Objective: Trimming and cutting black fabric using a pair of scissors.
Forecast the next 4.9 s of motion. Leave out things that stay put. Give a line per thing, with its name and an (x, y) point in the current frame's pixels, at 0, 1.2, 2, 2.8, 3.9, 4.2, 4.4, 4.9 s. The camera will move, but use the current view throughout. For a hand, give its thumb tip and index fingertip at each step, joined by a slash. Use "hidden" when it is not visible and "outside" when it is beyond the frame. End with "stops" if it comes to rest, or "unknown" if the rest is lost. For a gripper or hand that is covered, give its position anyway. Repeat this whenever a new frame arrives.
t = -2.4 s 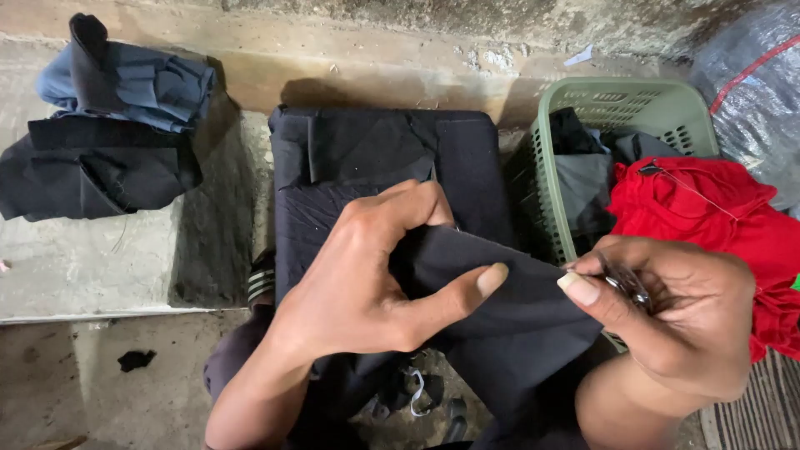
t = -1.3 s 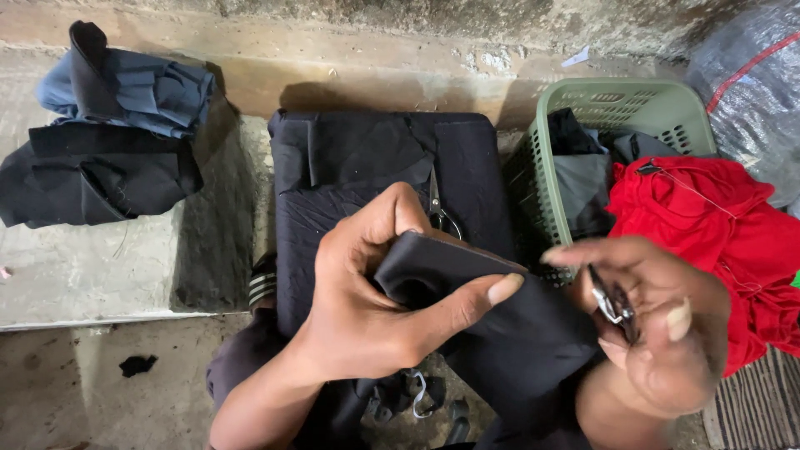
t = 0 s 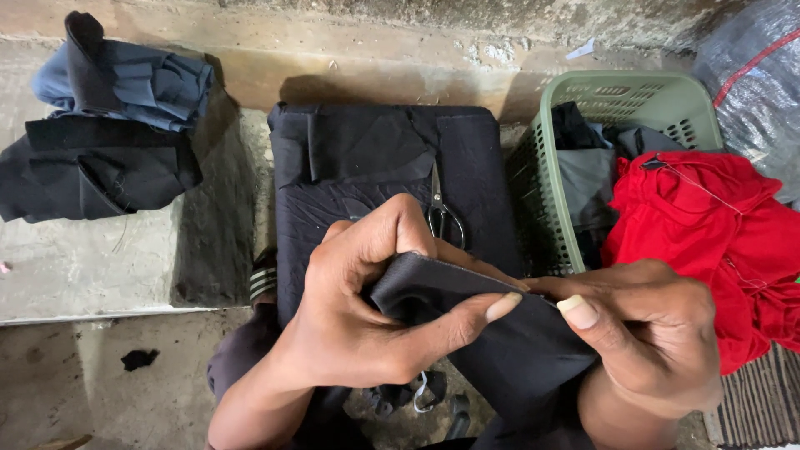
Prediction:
left hand: (506, 304)/(418, 296) (507, 297)/(422, 284) (506, 295)/(424, 282) (523, 310)/(442, 290) (526, 317)/(455, 293) (524, 317)/(457, 294) (524, 317)/(453, 293) (524, 314)/(451, 290)
right hand: (573, 304)/(538, 290) (572, 301)/(592, 337) (568, 296)/(576, 334) (563, 289)/(544, 326) (562, 308)/(537, 333) (561, 307)/(530, 328) (558, 302)/(528, 323) (564, 302)/(537, 327)

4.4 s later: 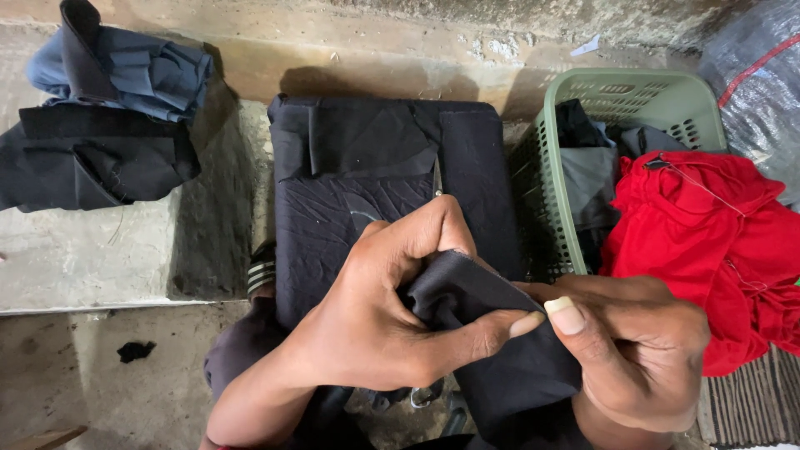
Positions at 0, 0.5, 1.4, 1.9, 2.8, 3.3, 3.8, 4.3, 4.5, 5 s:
left hand: (530, 318)/(459, 293) (531, 316)/(457, 291) (536, 321)/(451, 295) (536, 325)/(453, 295) (537, 328)/(459, 294) (538, 335)/(461, 296) (537, 332)/(461, 294) (537, 334)/(460, 296) (540, 332)/(462, 294) (524, 299)/(449, 279)
right hand: (562, 303)/(531, 323) (569, 303)/(540, 327) (558, 310)/(584, 353) (553, 308)/(544, 337) (552, 299)/(574, 349) (551, 302)/(548, 349) (549, 295)/(558, 347) (552, 302)/(581, 354) (551, 300)/(572, 351) (527, 310)/(527, 296)

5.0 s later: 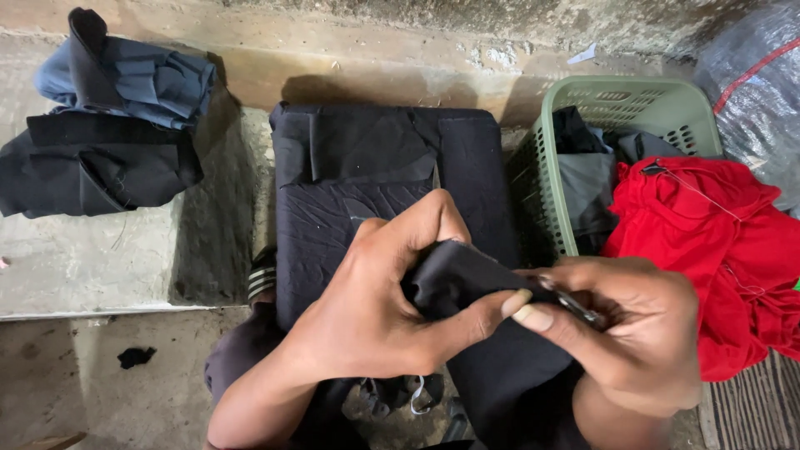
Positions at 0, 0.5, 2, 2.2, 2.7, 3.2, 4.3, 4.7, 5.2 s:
small metal snips: (572, 304) (633, 313) hidden hidden hidden hidden hidden hidden hidden
left hand: (520, 299)/(447, 279) (507, 286)/(408, 264) (507, 299)/(398, 260) (505, 298)/(399, 259) stops
right hand: (524, 311)/(524, 297) (576, 308)/(594, 301) (558, 297)/(526, 319) (556, 301)/(516, 307) (553, 299)/(577, 337) (547, 297)/(562, 334) (547, 303)/(543, 329) (539, 300)/(580, 341) (539, 296)/(559, 334)

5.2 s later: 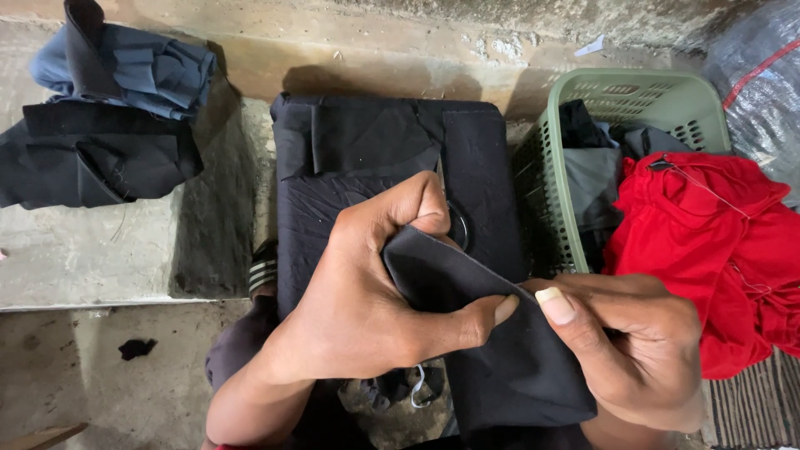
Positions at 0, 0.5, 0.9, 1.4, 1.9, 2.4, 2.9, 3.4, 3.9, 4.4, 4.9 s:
left hand: (511, 296)/(400, 254) (509, 296)/(403, 254) (510, 294)/(399, 251) (508, 289)/(401, 252) (506, 291)/(399, 253) (507, 295)/(399, 249) (508, 294)/(401, 252) (510, 298)/(402, 251) (522, 312)/(414, 255) stops
right hand: (548, 296)/(567, 335) (553, 300)/(578, 342) (559, 295)/(539, 314) (553, 300)/(550, 328) (553, 298)/(532, 310) (558, 298)/(560, 333) (554, 300)/(536, 322) (563, 296)/(551, 324) (555, 307)/(592, 344) (562, 307)/(592, 344) (555, 305)/(584, 345)

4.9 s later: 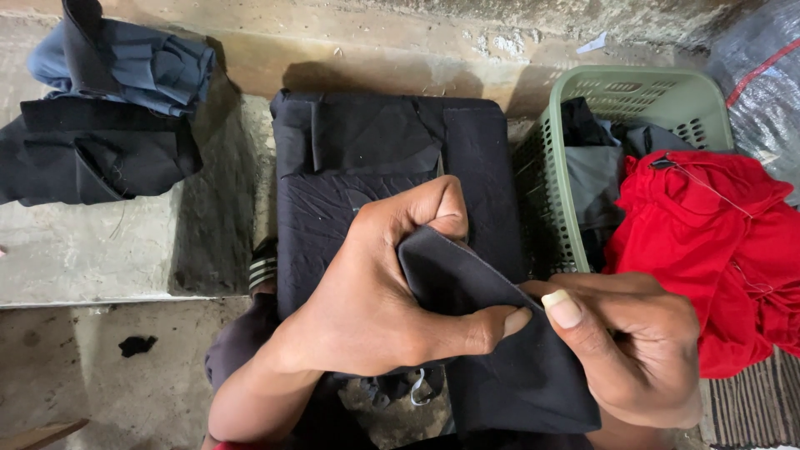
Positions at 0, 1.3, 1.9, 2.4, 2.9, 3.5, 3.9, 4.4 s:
left hand: (525, 311)/(417, 252) (525, 311)/(420, 253) (524, 311)/(420, 253) (525, 313)/(421, 254) (528, 317)/(424, 260) (528, 320)/(425, 257) (535, 321)/(432, 263) (532, 325)/(432, 263)
right hand: (556, 303)/(585, 343) (553, 298)/(584, 345) (547, 298)/(563, 335) (549, 296)/(581, 343) (547, 302)/(594, 348) (549, 301)/(563, 343) (547, 302)/(530, 336) (546, 304)/(531, 331)

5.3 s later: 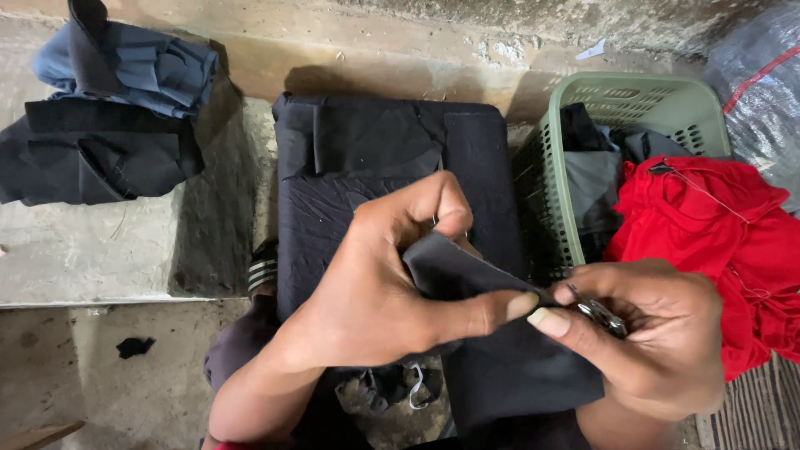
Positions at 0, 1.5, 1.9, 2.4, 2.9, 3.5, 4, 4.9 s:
black fabric piece: (506, 344) (516, 343) (515, 338) (513, 338) (513, 337) (511, 330) (513, 328) (512, 335)
small metal snips: (600, 314) hidden hidden hidden hidden (579, 296) (627, 310) (623, 334)
left hand: (529, 298)/(423, 254) (540, 308)/(448, 278) (535, 302)/(445, 273) (537, 299)/(448, 271) (535, 299)/(446, 270) (532, 295)/(442, 271) (527, 288)/(458, 259) (522, 292)/(431, 258)
right hand: (547, 318)/(560, 301) (594, 300)/(538, 287) (580, 296)/(583, 337) (573, 293)/(601, 345) (572, 295)/(600, 339) (603, 327)/(579, 283) (570, 306)/(586, 295) (564, 329)/(579, 319)

